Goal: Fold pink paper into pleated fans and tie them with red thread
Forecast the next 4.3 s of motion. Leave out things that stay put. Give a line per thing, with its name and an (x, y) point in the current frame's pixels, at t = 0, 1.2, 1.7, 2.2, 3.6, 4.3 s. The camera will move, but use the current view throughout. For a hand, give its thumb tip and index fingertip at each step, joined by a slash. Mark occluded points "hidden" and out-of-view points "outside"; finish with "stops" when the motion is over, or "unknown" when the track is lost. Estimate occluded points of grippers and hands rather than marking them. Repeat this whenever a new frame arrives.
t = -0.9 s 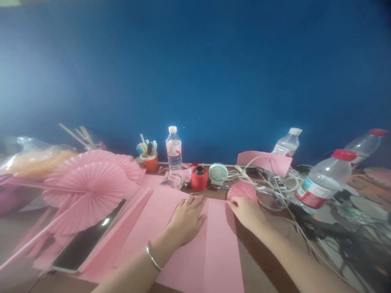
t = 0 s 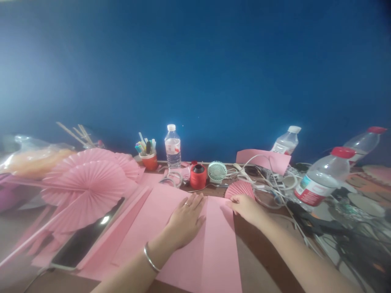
large pink paper sheet: (167, 234) (168, 234) (165, 228) (169, 226) (171, 230) (194, 255)
pink paper strip: (221, 240) (221, 237) (218, 226) (224, 222) (249, 193) (249, 193)
left hand: (202, 216)/(206, 198) (197, 213)/(202, 199) (194, 211)/(199, 200) (201, 222)/(198, 201) (202, 223)/(199, 201) (193, 233)/(197, 244)
right hand: (228, 202)/(237, 212) (228, 237)/(233, 237) (229, 246)/(231, 247) (233, 231)/(243, 232) (219, 261)/(219, 251) (216, 238)/(219, 250)

